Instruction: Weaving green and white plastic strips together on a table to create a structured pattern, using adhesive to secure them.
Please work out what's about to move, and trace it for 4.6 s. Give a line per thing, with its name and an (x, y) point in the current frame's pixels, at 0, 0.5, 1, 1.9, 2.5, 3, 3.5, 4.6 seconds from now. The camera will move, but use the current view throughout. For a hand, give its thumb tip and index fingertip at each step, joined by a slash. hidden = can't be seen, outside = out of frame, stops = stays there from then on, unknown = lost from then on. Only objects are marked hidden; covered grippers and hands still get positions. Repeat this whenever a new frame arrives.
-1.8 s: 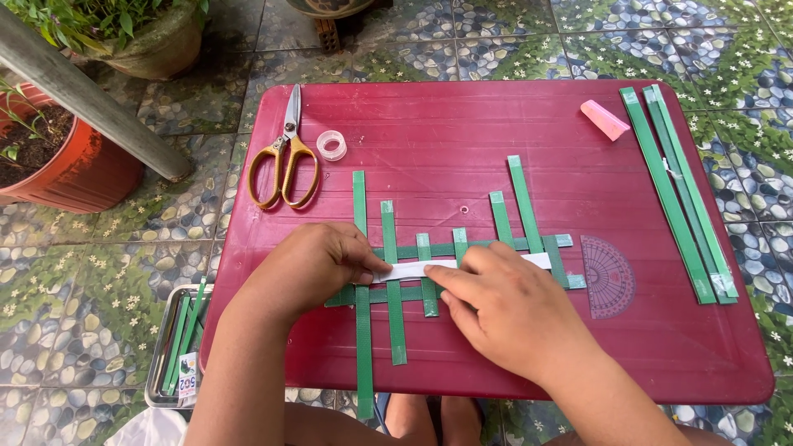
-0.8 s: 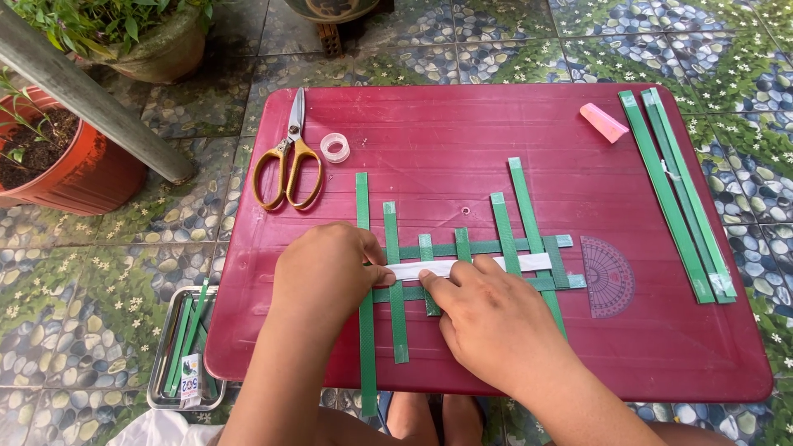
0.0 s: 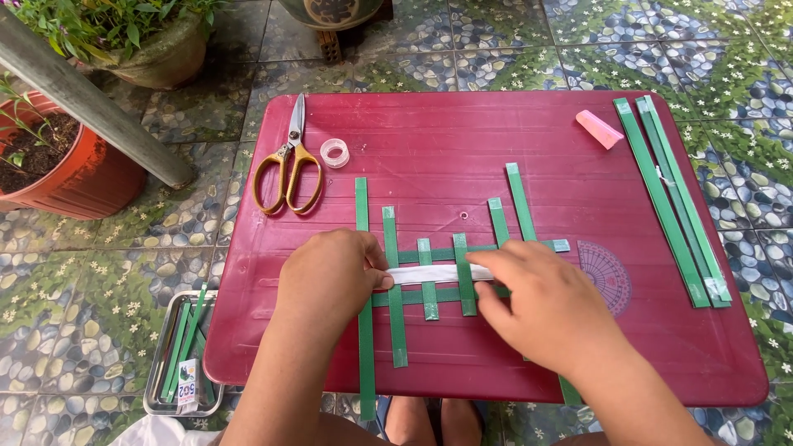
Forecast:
woven green and white strip frame: (446, 274) (446, 274) (448, 275) (449, 275) (468, 275) (472, 274) (467, 278) (468, 300)
left hand: (385, 284)/(378, 274) (393, 286)/(378, 277) (418, 257)/(398, 276) (433, 271)/(435, 263) (446, 283)/(451, 269) (444, 263)/(451, 260) (445, 250)/(448, 236) (458, 259)/(460, 260)
right hand: (479, 290)/(469, 264) (475, 301)/(469, 276) (452, 307)/(467, 275) (471, 274)/(473, 281) (545, 231)/(531, 261) (523, 240)/(509, 257) (501, 245)/(500, 262) (501, 245)/(495, 235)

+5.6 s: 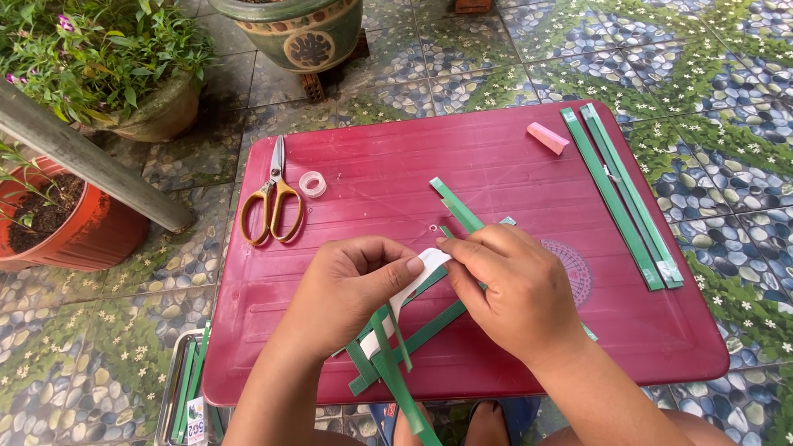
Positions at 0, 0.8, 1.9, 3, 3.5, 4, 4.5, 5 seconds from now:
woven green and white strip frame: (430, 301) (429, 303) (425, 304) (427, 305) (450, 290) (465, 259) (570, 417) outside
left hand: (420, 267)/(421, 271) (420, 265)/(423, 272) (419, 262)/(419, 274) (426, 267)/(429, 278) (436, 262)/(426, 283) (469, 120)/(473, 155) unknown
right hand: (454, 254)/(444, 247) (445, 259)/(439, 259) (444, 256)/(435, 255) (447, 257)/(439, 270) (567, 194)/(557, 182) (719, 181)/(707, 157) outside/(537, 362) outside/(572, 400)

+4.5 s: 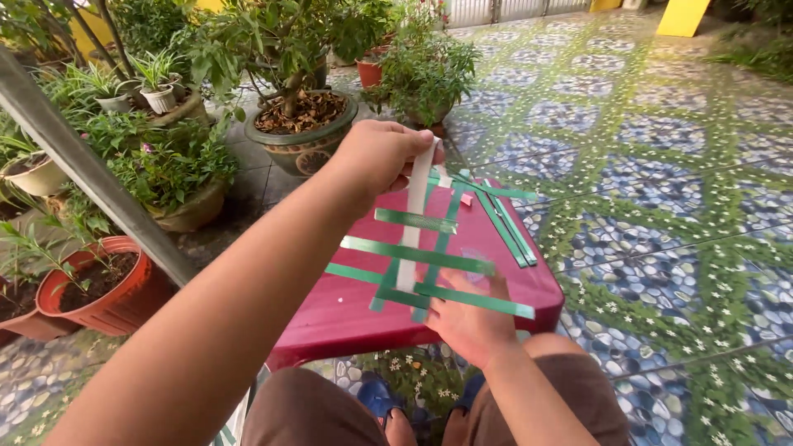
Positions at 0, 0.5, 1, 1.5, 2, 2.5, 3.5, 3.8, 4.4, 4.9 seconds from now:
woven green and white strip frame: (424, 242) (444, 290) (430, 279) (441, 272) (391, 273) (385, 178) (389, 224) (383, 274) (373, 250) (420, 252)
left hand: (439, 139)/(435, 153) (449, 159)/(448, 171) (396, 126)/(400, 138) (370, 110)/(379, 116) (411, 128)/(427, 145) (349, 64)/(361, 66) (371, 109)/(369, 124) (359, 150)/(363, 157) (359, 163)/(366, 143) (419, 139)/(391, 143)
right hand: (483, 259)/(430, 259) (464, 276)/(439, 262) (455, 277)/(439, 267) (460, 293)/(451, 289) (450, 323)/(445, 314) (496, 356)/(504, 358) (498, 355)/(508, 361) stops

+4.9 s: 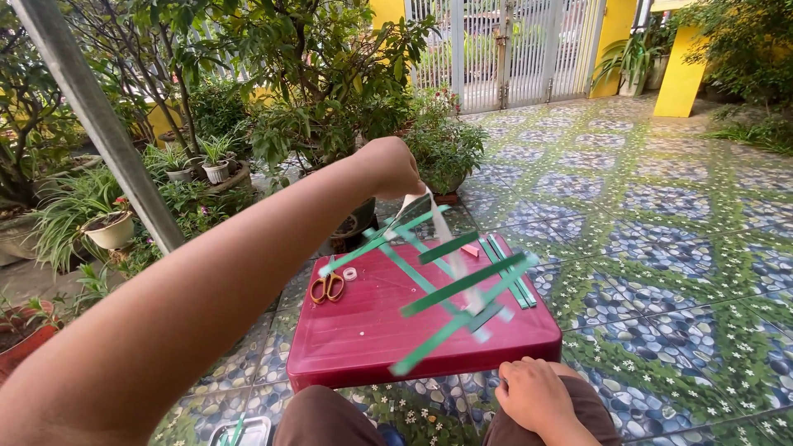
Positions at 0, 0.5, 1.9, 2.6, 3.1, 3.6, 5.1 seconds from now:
woven green and white strip frame: (428, 273) (428, 254) (409, 265) (417, 257) (410, 267) (408, 266) (399, 281)
left hand: (426, 190)/(407, 194) (418, 169)/(407, 178) (387, 191)/(387, 197) (392, 193)/(394, 196) (390, 203)/(391, 202) (393, 206)/(383, 200) (388, 212)/(382, 218)

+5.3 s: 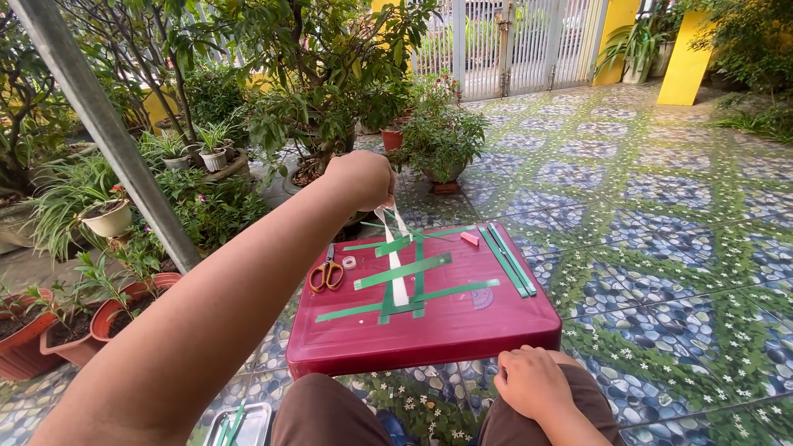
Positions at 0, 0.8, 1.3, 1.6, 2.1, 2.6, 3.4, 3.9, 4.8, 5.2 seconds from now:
woven green and white strip frame: (401, 273) (405, 286) (419, 290) (431, 292) (416, 278) (421, 283) (419, 283) (415, 295) (412, 289) (412, 289)
left hand: (386, 199)/(380, 207) (388, 206)/(389, 208) (412, 234)/(412, 239) (418, 251)/(422, 256) (417, 239)/(420, 237) (387, 207)/(385, 216) (414, 287)/(410, 264) (410, 317)/(402, 291) (391, 311)/(395, 294) (398, 316)/(401, 301)
right hand: (500, 373)/(511, 380) (499, 373)/(509, 380) (496, 381)/(501, 388) (488, 327)/(485, 319) (432, 268)/(436, 271) (425, 314)/(430, 317) (439, 333)/(449, 343) (444, 294)/(442, 294) (437, 319)/(435, 315) (443, 318)/(441, 312)

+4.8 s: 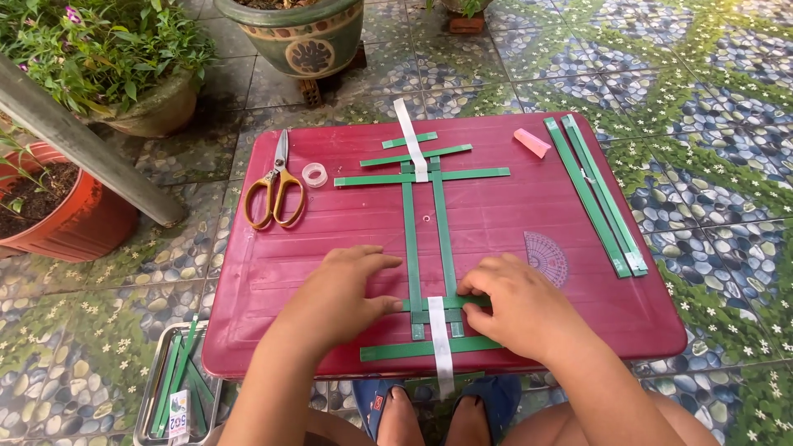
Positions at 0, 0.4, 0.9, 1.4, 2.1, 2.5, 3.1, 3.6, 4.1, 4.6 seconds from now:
left hand: (392, 302)/(399, 263) (404, 310)/(409, 275) (418, 308)/(418, 272) (418, 307)/(420, 272) (423, 308)/(423, 272) (423, 307)/(423, 272) (426, 299)/(420, 267) (422, 293)/(415, 260) (353, 269)/(340, 240) (321, 259)/(314, 240)
right hand: (470, 310)/(466, 298) (481, 309)/(476, 293) (480, 306)/(475, 296) (480, 307)/(473, 297) (478, 306)/(472, 296) (476, 305)/(470, 294) (477, 288)/(470, 281) (477, 284)/(471, 270) (502, 258)/(494, 248) (563, 263)/(574, 244)

